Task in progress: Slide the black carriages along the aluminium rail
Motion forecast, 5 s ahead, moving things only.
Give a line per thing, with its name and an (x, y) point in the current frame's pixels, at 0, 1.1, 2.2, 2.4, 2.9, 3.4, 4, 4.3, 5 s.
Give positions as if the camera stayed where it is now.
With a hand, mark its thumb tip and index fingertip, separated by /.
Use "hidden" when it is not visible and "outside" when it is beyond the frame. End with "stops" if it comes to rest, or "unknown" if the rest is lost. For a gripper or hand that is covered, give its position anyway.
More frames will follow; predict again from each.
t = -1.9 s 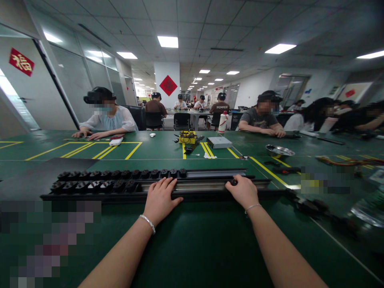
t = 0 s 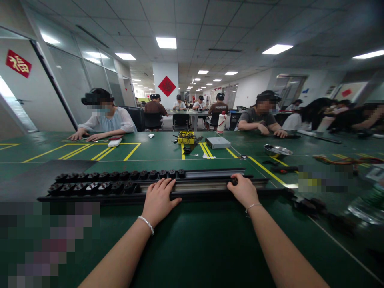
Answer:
right hand: (231, 182)/(232, 179) (232, 182)/(236, 184) (233, 182)/(237, 182) stops

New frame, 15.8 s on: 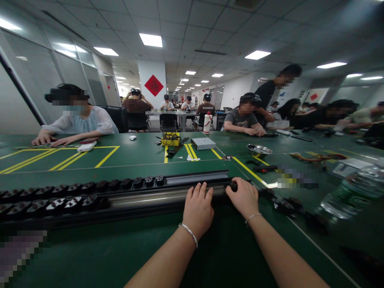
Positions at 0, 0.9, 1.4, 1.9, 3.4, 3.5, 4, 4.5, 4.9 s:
black carriage: (233, 186) (235, 185) (237, 185) (239, 185) (242, 185) stops
right hand: (231, 187)/(232, 182) (232, 186)/(231, 182) (233, 186)/(233, 182) (235, 185)/(236, 181) (239, 185)/(240, 181) stops

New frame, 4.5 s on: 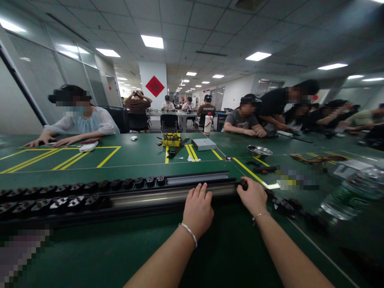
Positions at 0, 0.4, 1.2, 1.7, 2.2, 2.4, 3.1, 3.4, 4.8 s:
black carriage: (244, 185) (245, 185) (247, 185) (248, 185) (249, 185) (250, 185) (251, 185) stops
right hand: (241, 185)/(241, 179) (240, 185)/(242, 181) (242, 185)/(244, 181) (243, 185)/(244, 181) (244, 185)/(246, 181) (245, 185)/(246, 181) (245, 185)/(247, 181) (246, 184)/(247, 181) (248, 185)/(250, 180)

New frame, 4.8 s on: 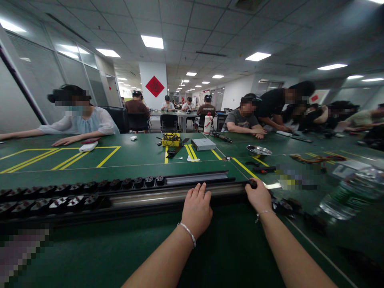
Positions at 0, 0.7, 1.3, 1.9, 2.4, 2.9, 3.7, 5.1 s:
black carriage: (253, 184) (253, 184) (253, 184) (256, 184) (258, 184) (260, 184) (262, 184) hidden
right hand: (248, 184)/(249, 180) (248, 184)/(248, 179) (249, 185)/(249, 178) (251, 184)/(254, 179) (252, 184)/(256, 179) (254, 184)/(257, 180) (255, 183)/(259, 180) (266, 195)/(265, 186)

